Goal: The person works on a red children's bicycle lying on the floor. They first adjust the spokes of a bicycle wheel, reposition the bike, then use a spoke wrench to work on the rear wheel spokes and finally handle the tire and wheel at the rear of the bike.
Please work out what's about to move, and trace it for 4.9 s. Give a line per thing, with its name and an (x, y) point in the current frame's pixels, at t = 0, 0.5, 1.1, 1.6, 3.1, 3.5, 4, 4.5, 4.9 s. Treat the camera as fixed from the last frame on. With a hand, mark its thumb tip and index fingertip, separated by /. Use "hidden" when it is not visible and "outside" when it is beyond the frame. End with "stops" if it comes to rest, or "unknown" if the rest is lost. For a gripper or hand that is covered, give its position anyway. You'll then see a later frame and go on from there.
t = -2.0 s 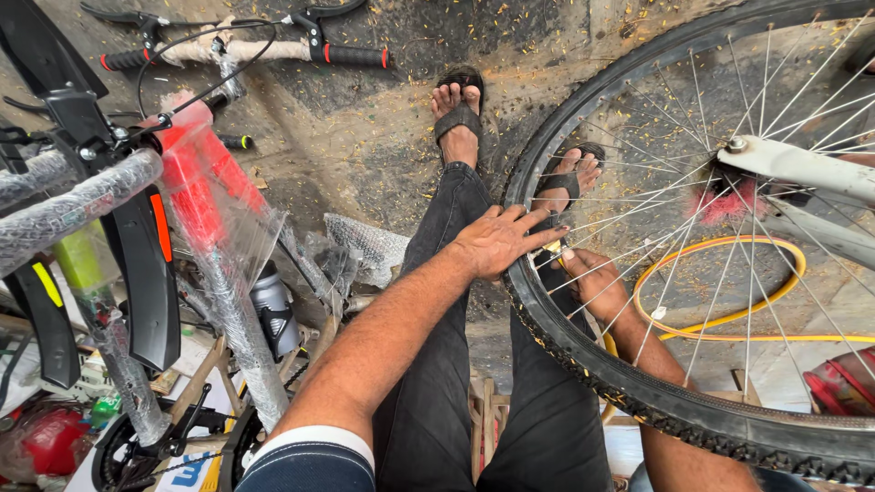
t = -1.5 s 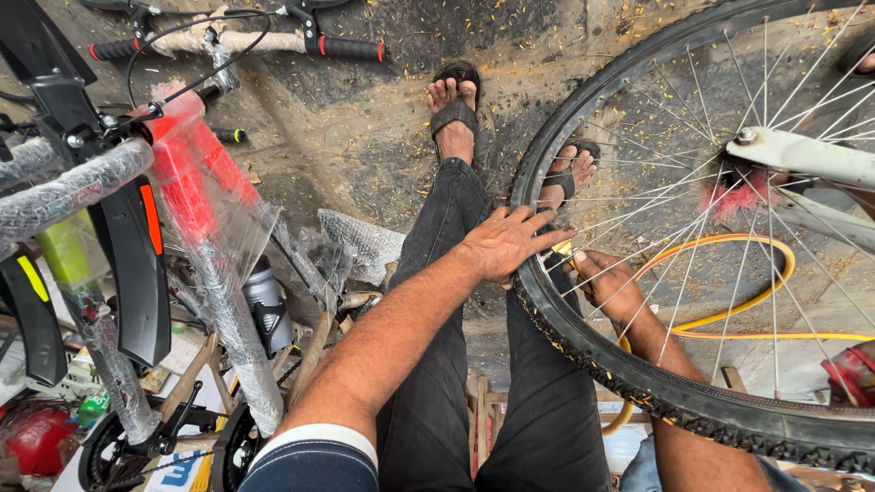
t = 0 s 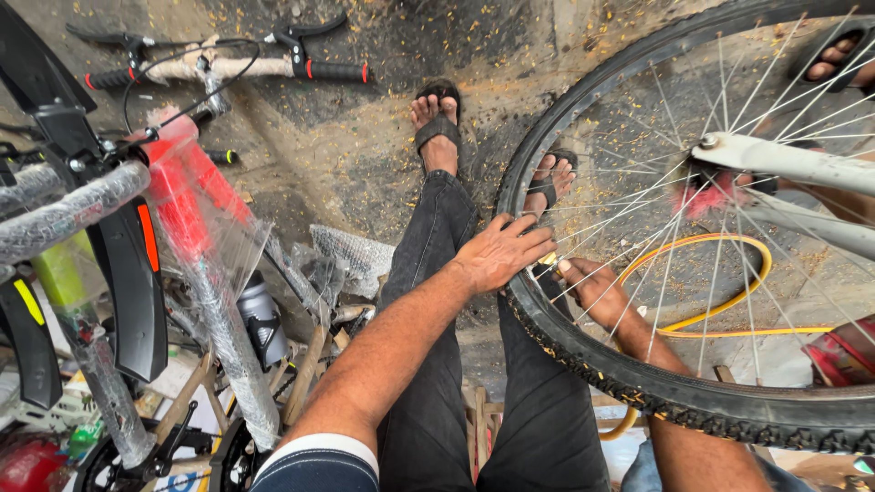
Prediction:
yellow air hose: (704, 239) (791, 268) (793, 279) (828, 277) (736, 415) outside outside outside outside
left hand: (518, 259)/(554, 243) (553, 311)/(611, 273) (545, 324)/(615, 273) (565, 317)/(626, 274) (722, 408)/(721, 343) (408, 316)/(372, 258) (492, 389)/(462, 345) outside outside
right hand: (565, 263)/(561, 276) (615, 293)/(604, 310) (617, 296)/(607, 308) (627, 300)/(616, 314) (668, 392)/(658, 383) (667, 476)/(661, 460) outside outside outside

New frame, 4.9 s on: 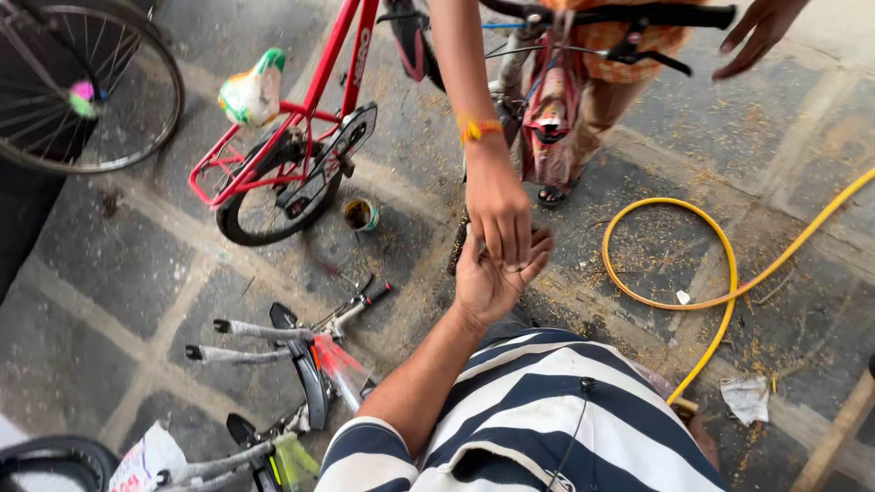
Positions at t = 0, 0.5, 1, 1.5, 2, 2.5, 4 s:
yellow air hose: (731, 295) (730, 286) (663, 206) (566, 226) (543, 190) (439, 172) (418, 256)
left hand: (470, 222)/(535, 221) (487, 299)/(495, 310) outside/(497, 458) (250, 382)/(269, 360) (404, 381)/(393, 358) (267, 292)/(254, 300) (105, 199)/(114, 180)
right hand: (665, 389)/(673, 401) (689, 340)/(694, 355) (649, 259)/(658, 281) (554, 213)/(563, 230) (496, 240)/(506, 242) (413, 180)/(440, 189) (306, 280)/(317, 301)

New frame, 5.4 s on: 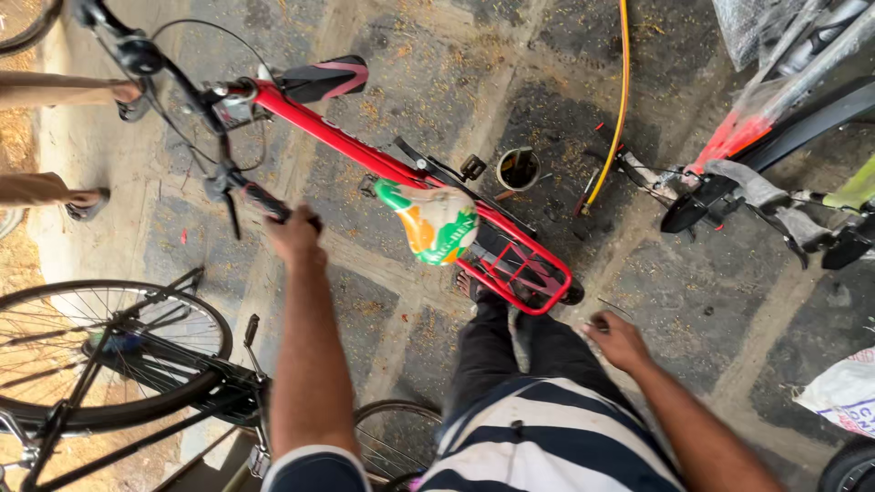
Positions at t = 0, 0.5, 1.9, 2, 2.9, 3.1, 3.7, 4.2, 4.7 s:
red children's bicycle: (403, 175) (395, 171) (292, 109) (292, 87) outside outside outside outside outside
left hand: (303, 196)/(284, 199) (265, 189)/(256, 207) (197, 253)/(224, 266) (204, 234)/(230, 248) outside outside outside outside outside
right hand: (581, 324)/(592, 316) (558, 251)/(545, 257) (412, 32)/(421, 48) outside/(420, 7) outside outside outside outside (501, 96)/(526, 112)

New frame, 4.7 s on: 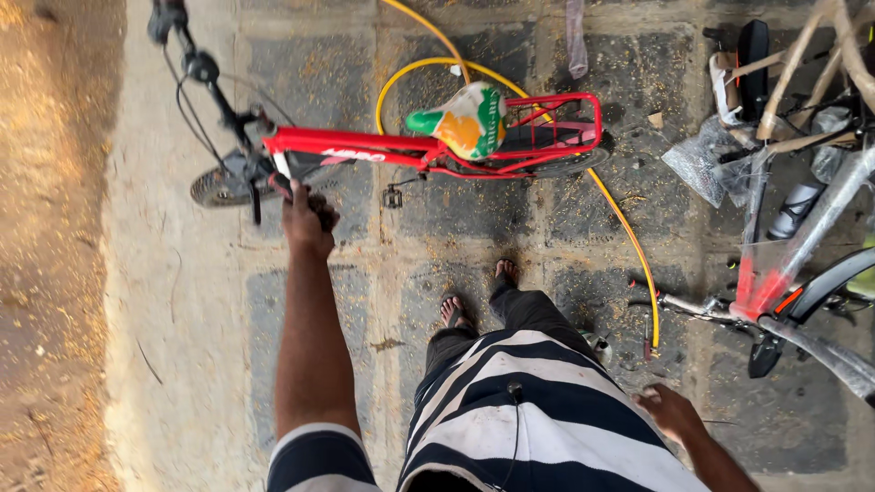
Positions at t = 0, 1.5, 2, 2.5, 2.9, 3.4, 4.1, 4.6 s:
red children's bicycle: (410, 150) (395, 143) (395, 128) (393, 118) (394, 148) (410, 180) stops
left hand: (290, 167)/(306, 180) (273, 224)/(309, 229) (232, 185)/(259, 202) (237, 162)/(234, 173) (255, 235)/(249, 241) (323, 273)/(323, 289) (452, 320)/(445, 319) (487, 408)/(487, 397)
right hand: (622, 389)/(637, 381) (480, 120)/(484, 132) (458, 143)/(485, 133) (511, 225)/(528, 230) (511, 226)/(525, 226) (563, 216)/(574, 211) (632, 357)/(637, 355) (629, 406)/(622, 405)

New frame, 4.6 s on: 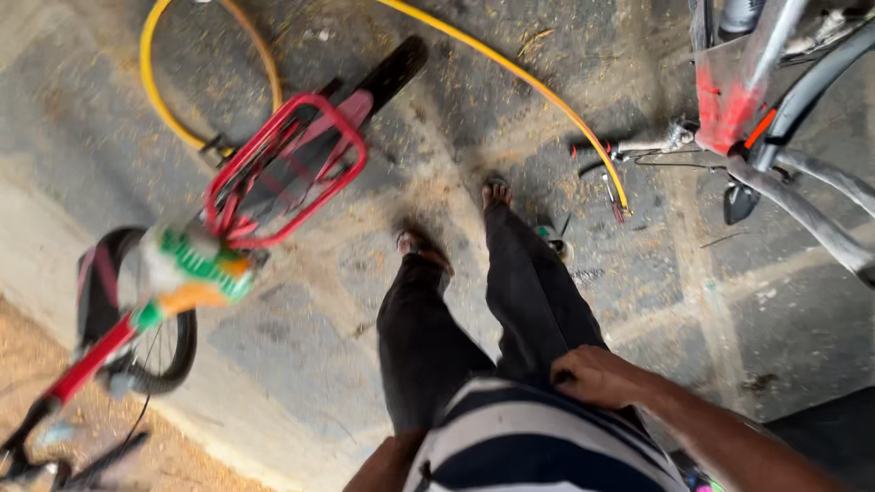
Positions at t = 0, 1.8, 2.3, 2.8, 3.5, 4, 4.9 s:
red children's bicycle: (198, 260) (198, 260) (198, 260) (240, 165) (230, 234) (249, 245) (236, 263)
small tool bucket: (554, 243) (626, 81) (625, 81) (625, 81) (625, 81) (625, 81) hidden
orange-handled screwdriver: hidden (561, 244) (564, 238) hidden hidden (475, 114) (475, 114)
right hand: (559, 384)/(555, 376) (620, 92)/(612, 96) (550, 248)/(560, 243) (600, 193)/(614, 180) (537, 83)/(536, 59) (482, 38)/outside (394, 75)/(389, 34)

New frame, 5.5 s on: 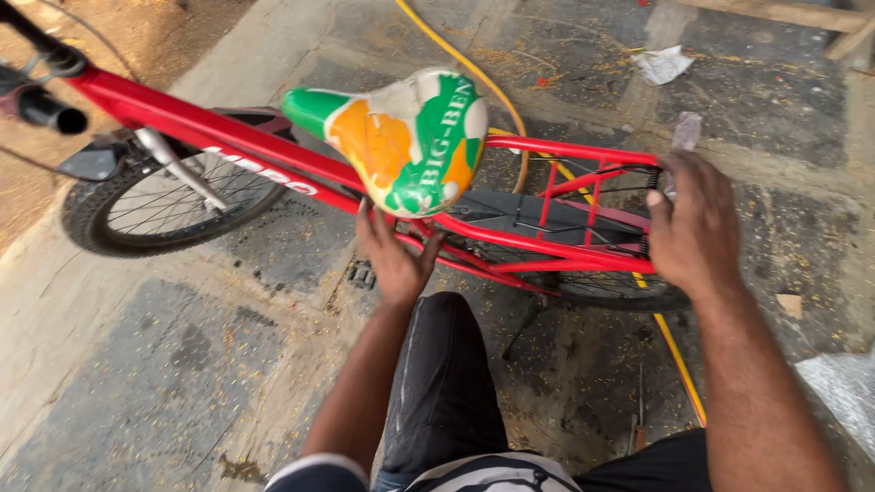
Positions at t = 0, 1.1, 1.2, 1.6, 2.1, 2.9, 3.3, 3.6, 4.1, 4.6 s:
red children's bicycle: (410, 212) (405, 205) (404, 203) (399, 202) (393, 202) (393, 199) (403, 195) (406, 190) (409, 192) (436, 183)
left hand: (438, 239)/(385, 206) (442, 200)/(424, 172) (443, 202)/(425, 172) (439, 200)/(413, 167) (439, 197)/(418, 161) (436, 192)/(420, 161) (431, 207)/(416, 172) (425, 195)/(417, 165) (422, 216)/(420, 206) (449, 199)/(454, 194)
right hand: (654, 200)/(667, 158) (652, 203)/(666, 166) (651, 202)/(667, 164) (651, 202)/(668, 164) (659, 196)/(709, 178) (675, 214)/(703, 211) (679, 215)/(707, 207) (685, 214)/(708, 210) (695, 211)/(715, 201) (727, 207)/(739, 200)

